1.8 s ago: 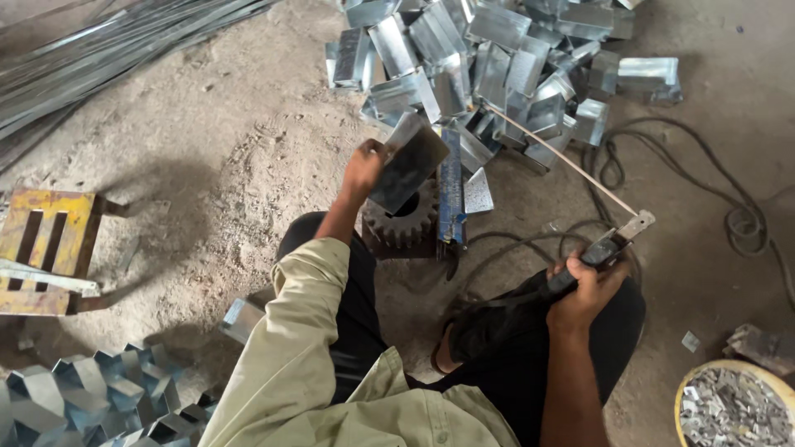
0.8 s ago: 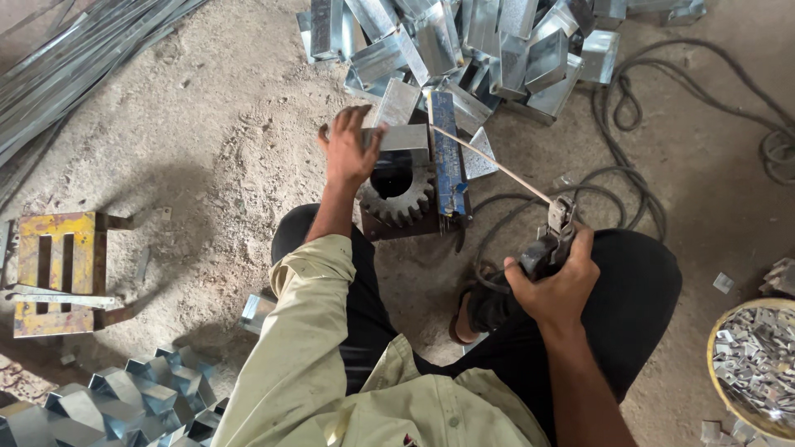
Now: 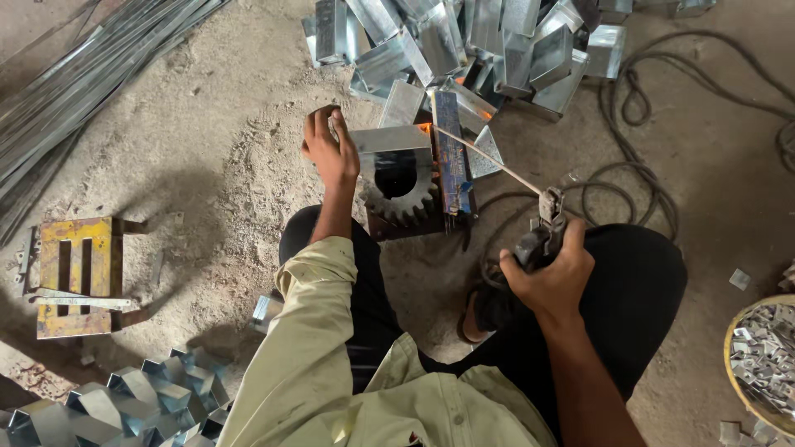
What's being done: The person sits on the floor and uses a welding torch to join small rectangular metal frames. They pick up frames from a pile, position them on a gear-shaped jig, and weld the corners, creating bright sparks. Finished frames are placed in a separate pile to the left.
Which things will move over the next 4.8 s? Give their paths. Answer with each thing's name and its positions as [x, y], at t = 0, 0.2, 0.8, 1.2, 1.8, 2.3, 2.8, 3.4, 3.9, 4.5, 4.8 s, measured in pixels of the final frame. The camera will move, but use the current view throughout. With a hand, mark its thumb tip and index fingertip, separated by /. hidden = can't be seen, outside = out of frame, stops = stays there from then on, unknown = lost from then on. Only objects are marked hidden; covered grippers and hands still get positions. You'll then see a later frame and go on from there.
welding electrode holder with rod: [545, 230] [543, 228] [546, 227] [549, 225] [565, 223] [549, 222] [547, 221] [548, 220] [563, 223] [570, 222] [571, 224]
rectangular sheet-metal frame: [390, 144] [390, 143] [390, 142] [389, 141] [389, 141] [387, 141] [387, 141] [388, 139] [387, 139] [365, 111] [384, 118]
left hand: [334, 111]/[337, 107] [334, 112]/[336, 107] [334, 114]/[339, 112] [336, 114]/[333, 105] [332, 112]/[338, 110] [333, 112]/[337, 110] [334, 111]/[339, 111] [334, 112]/[339, 110] [333, 113]/[329, 102] [367, 131]/[369, 109] [377, 146]/[363, 119]
right hand: [507, 248]/[551, 224] [505, 247]/[548, 219] [505, 245]/[548, 228] [505, 250]/[547, 220] [516, 241]/[566, 210] [508, 240]/[551, 220] [509, 240]/[550, 215] [507, 239]/[544, 220] [518, 238]/[564, 222] [524, 236]/[572, 219] [528, 238]/[576, 215]

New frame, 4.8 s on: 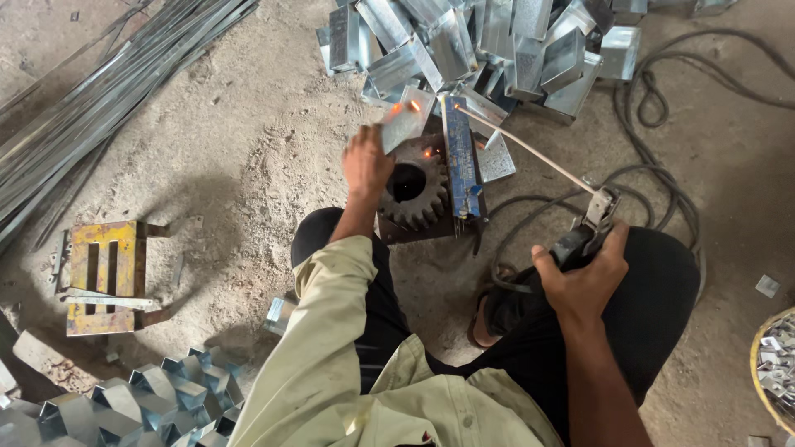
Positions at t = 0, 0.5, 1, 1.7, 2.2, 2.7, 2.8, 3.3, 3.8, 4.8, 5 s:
welding electrode holder with rod: [586, 231] [564, 233] [539, 233] [543, 230] [544, 228] [558, 226] [559, 226] [564, 227] [560, 226] [544, 230] [547, 230]
rectangular sheet-metal frame: [399, 124] [382, 140] [385, 139] [386, 139] [387, 137] [388, 139] [389, 139] [391, 146] [394, 152] [400, 153] [402, 151]
left hand: [392, 152]/[378, 125] [375, 139]/[377, 141] [378, 138]/[385, 142] [380, 139]/[380, 147] [383, 138]/[382, 144] [381, 139]/[385, 139] [381, 140]/[383, 140] [404, 148]/[397, 150] [397, 140]/[403, 134] [362, 128]/[358, 118] [362, 129]/[360, 118]
right hand: [541, 245]/[591, 221] [519, 251]/[570, 226] [503, 250]/[542, 233] [503, 249]/[545, 228] [504, 248]/[538, 228] [515, 243]/[562, 217] [514, 243]/[563, 225] [520, 246]/[568, 217] [517, 245]/[563, 220] [505, 247]/[548, 226] [506, 247]/[540, 231]

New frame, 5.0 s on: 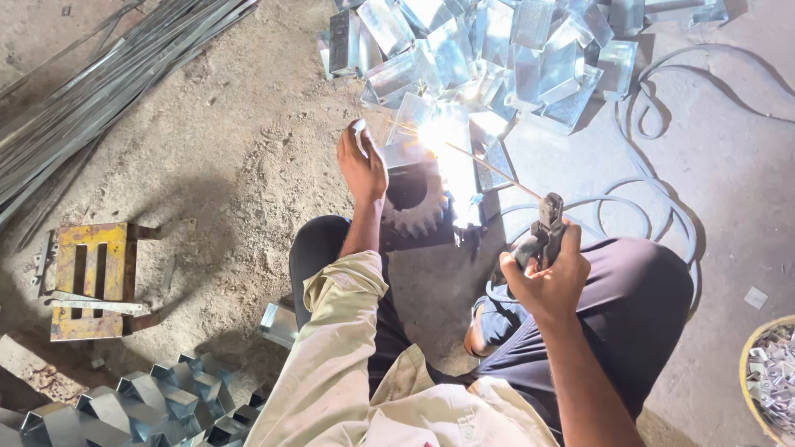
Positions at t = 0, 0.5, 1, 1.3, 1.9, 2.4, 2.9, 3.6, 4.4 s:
welding electrode holder with rod: [547, 232] [551, 233] [565, 230] [565, 228] [565, 228] [566, 226] [561, 229] [550, 239] [550, 238]
left hand: [363, 131]/[361, 120] [363, 131]/[360, 119] [352, 127]/[352, 116] [354, 126]/[353, 118] [387, 135]/[379, 125] [411, 170]/[398, 140] [384, 150]/[377, 140] [382, 144]/[382, 154] [372, 148]/[378, 154]
right hand: [507, 249]/[540, 233] [510, 253]/[545, 235] [521, 246]/[564, 230] [521, 243]/[566, 230] [522, 245]/[565, 228] [523, 241]/[566, 227] [517, 246]/[561, 225] [511, 259]/[552, 240] [512, 258]/[554, 239]

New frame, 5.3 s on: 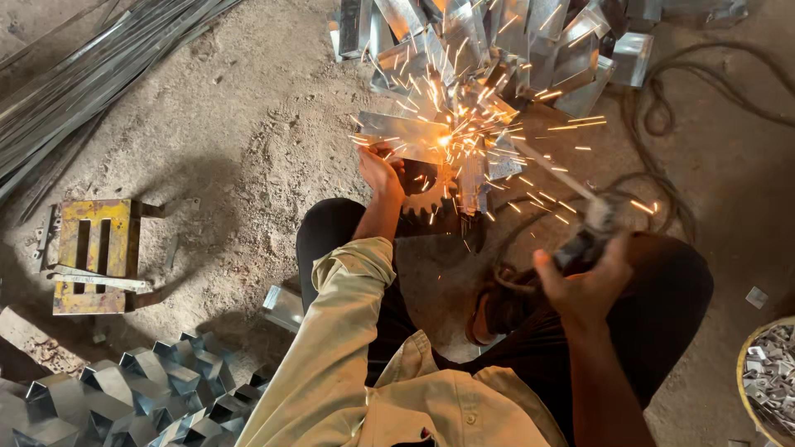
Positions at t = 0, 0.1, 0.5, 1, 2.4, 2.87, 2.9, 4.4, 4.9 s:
welding electrode holder with rod: [589, 236] [611, 238] [620, 248] [642, 265] [585, 238] [571, 240] [572, 240] [594, 241] [590, 238]
rectangular sheet-metal frame: [402, 137] [404, 136] [367, 162] outside hidden hidden hidden hidden hidden
rectangular sheet-metal frame: [283, 307] [283, 307] [283, 307] [283, 307] [283, 307] [282, 317] [284, 319] [443, 140] [453, 139]
left hand: [358, 145]/[381, 146] [362, 139]/[390, 144] [358, 145]/[359, 148] outside [357, 321]/[345, 304] [322, 312]/[296, 310] [322, 312]/[296, 312] [433, 165]/[433, 123] [441, 125]/[420, 99]
right hand: [542, 250]/[588, 228] [557, 247]/[609, 234] [564, 257]/[617, 236] [584, 274]/[637, 255] [550, 253]/[602, 215] [533, 249]/[580, 221] [534, 249]/[580, 221] [549, 253]/[609, 217] [546, 250]/[604, 212]

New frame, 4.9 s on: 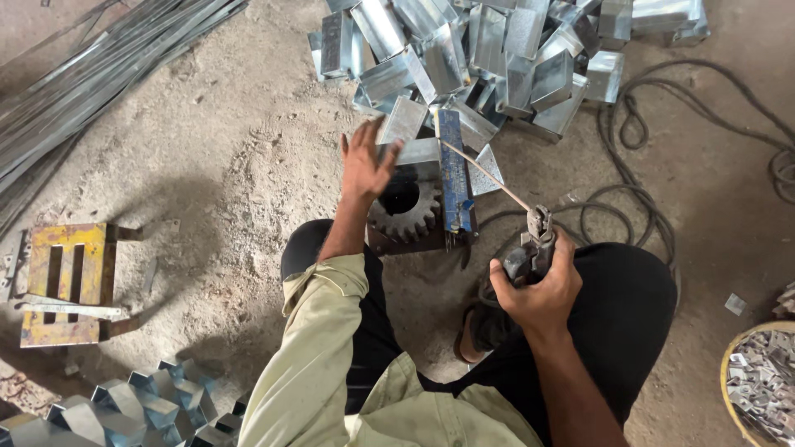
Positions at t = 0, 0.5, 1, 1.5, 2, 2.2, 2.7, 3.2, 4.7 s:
rectangular sheet-metal frame: [400, 156] [393, 160] [392, 158] [392, 155] [393, 155] [394, 157] [383, 141] [375, 149] [378, 149]
left hand: [398, 140]/[378, 115] [334, 128]/[336, 120] [331, 125]/[335, 120] [334, 126]/[336, 118] [336, 125]/[330, 114] [387, 140]/[364, 116] [390, 147]/[374, 149] [373, 146]/[373, 151] [374, 154]/[374, 151]
right hand: [495, 261]/[545, 223] [490, 263]/[540, 226] [488, 261]/[534, 223] [490, 260]/[535, 224] [497, 255]/[546, 226] [498, 254]/[544, 234] [499, 259]/[552, 229] [482, 262]/[527, 223] [485, 266]/[519, 241]

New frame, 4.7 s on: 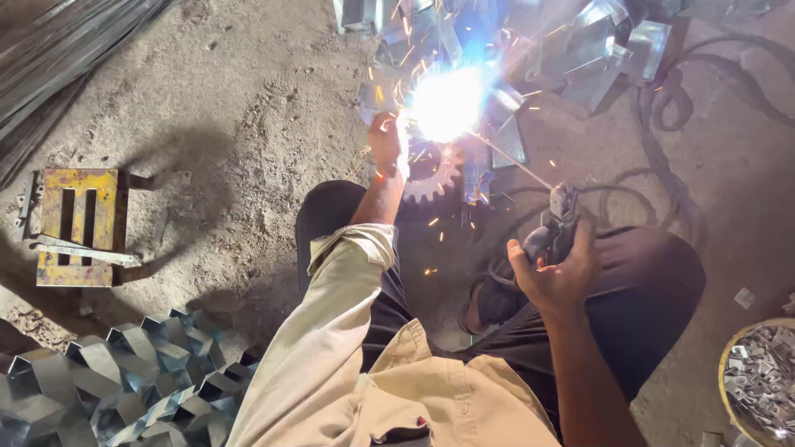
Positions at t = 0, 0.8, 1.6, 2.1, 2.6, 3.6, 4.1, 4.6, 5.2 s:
welding electrode holder with rod: [556, 226] [579, 226] [579, 224] [572, 224] [569, 223] [582, 224] [578, 222] [566, 226] [547, 222]
rectangular sheet-metal frame: [400, 112] [405, 137] [396, 127] [413, 129] [421, 127] [420, 127] [418, 129] [398, 120] [400, 116]
left hand: [395, 117]/[396, 114] [406, 114]/[407, 117] [405, 126]/[413, 125] [422, 113]/[419, 109] [391, 90]/[391, 82] [349, 78]/[333, 62] [420, 151]/[416, 112] [397, 112]/[391, 111] [398, 118]/[400, 118]
right hand: [512, 242]/[551, 220] [530, 238]/[588, 208] [532, 237]/[591, 205] [527, 237]/[582, 204] [525, 236]/[578, 205] [531, 232]/[583, 213] [531, 232]/[589, 202] [521, 237]/[579, 203] [506, 236]/[558, 200]

